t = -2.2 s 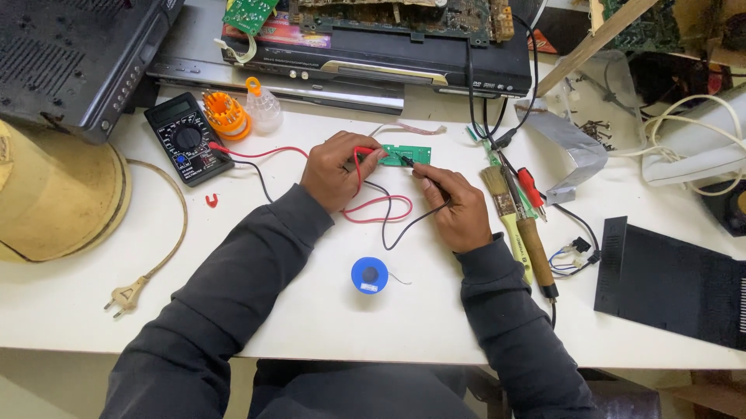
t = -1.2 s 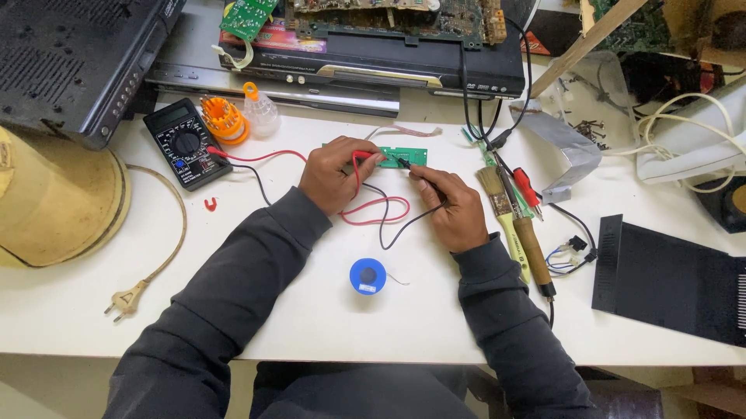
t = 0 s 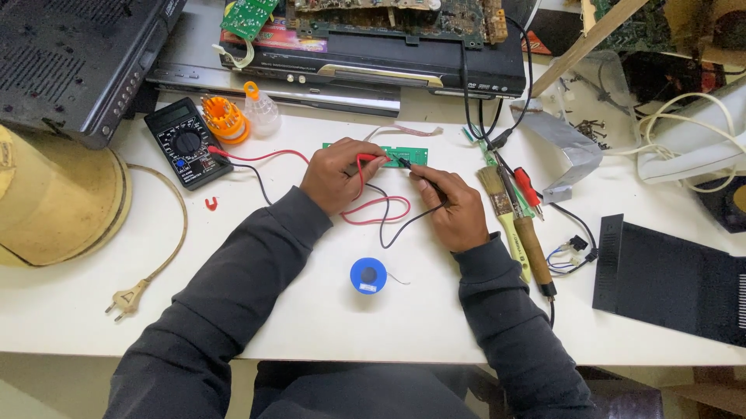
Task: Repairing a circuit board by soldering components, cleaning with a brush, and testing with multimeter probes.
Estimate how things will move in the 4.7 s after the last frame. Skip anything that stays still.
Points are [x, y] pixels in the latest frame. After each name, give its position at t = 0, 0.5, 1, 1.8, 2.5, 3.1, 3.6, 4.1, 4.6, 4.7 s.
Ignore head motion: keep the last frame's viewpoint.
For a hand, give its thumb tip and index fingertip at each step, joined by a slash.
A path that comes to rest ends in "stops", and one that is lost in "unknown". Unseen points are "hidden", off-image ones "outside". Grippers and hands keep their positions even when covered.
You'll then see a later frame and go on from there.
red multimeter probe: [366, 157] [365, 158] [362, 153] [358, 152] [351, 151] [352, 148] [353, 150] [338, 144] [319, 134] [312, 129]
black multimeter probe: [423, 176] [424, 176] [424, 176] [427, 175] [434, 181] [418, 186] [422, 183] [427, 178] [427, 179] [439, 172]
left hand: [381, 157]/[383, 153] [381, 157]/[384, 153] [378, 152]/[380, 147] [374, 149]/[378, 143] [371, 151]/[374, 152] [369, 148]/[370, 150] [370, 148]/[370, 151] [354, 136]/[359, 138] [331, 128]/[339, 127] [319, 120]/[330, 117]
right hand: [423, 180]/[413, 166] [422, 180]/[414, 166] [422, 180]/[414, 166] [427, 178]/[418, 161] [432, 182]/[424, 173] [418, 191]/[409, 178] [428, 185]/[416, 176] [427, 186]/[419, 172] [427, 182]/[426, 172] [432, 172]/[435, 161]

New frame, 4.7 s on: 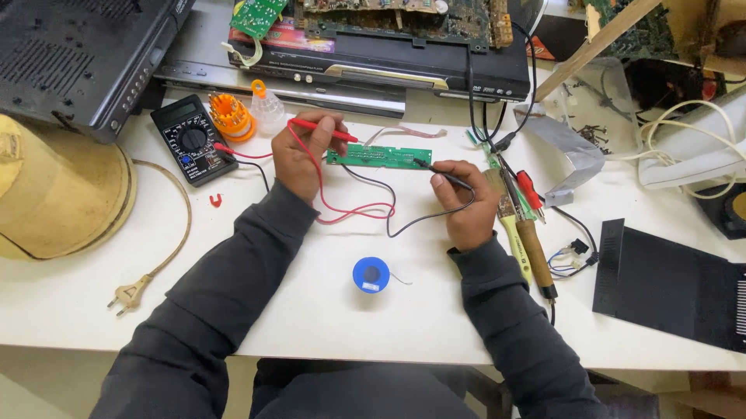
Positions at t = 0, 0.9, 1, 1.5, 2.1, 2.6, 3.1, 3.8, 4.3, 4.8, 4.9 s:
red multimeter probe: [318, 128] [299, 120] [297, 120] [295, 130] [341, 165] [361, 195] [390, 161] [456, 145] [456, 176] [491, 160] [470, 153]
black multimeter probe: [443, 173] [416, 158] [415, 160] [415, 169] [422, 141] [368, 174] [347, 156] [293, 113] [306, 119] [271, 105] [296, 124]
left hand: [326, 119]/[337, 117] [303, 109]/[315, 115] [302, 109]/[313, 114] [312, 124]/[314, 122] [365, 172]/[363, 158] [383, 177]/[379, 164] [373, 167]/[371, 136] [299, 124]/[299, 138] [308, 117]/[321, 110] [278, 105]/[277, 101] [308, 127]/[304, 120]
right hand: [437, 173]/[440, 162] [403, 157]/[409, 149] [401, 160]/[410, 152] [407, 170]/[416, 164] [422, 153]/[421, 131] [367, 191]/[379, 171] [389, 174]/[381, 174] [451, 149]/[458, 140] [465, 204]/[462, 185] [500, 152]/[501, 148] [464, 144]/[465, 139]

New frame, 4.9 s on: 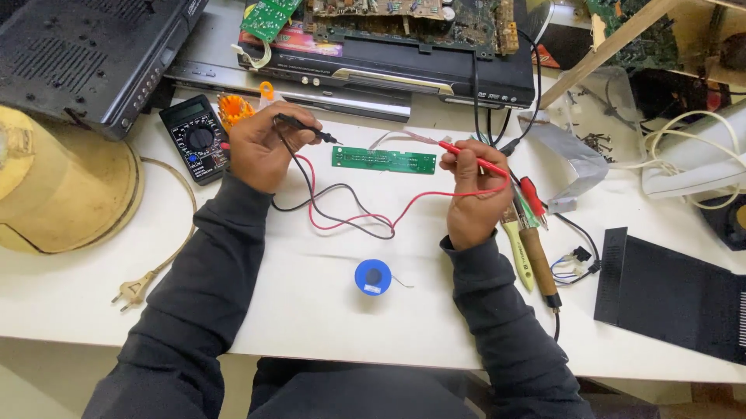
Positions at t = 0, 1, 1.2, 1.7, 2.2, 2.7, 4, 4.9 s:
red multimeter probe: [474, 159] [425, 168] [424, 168] [420, 170] stops
black multimeter probe: [303, 127] [306, 143] stops
left hand: [315, 131]/[311, 124] [313, 141]/[314, 143] stops
right hand: [468, 150]/[469, 145] [425, 170]/[421, 157] [424, 170]/[419, 158] [418, 170]/[414, 160] stops

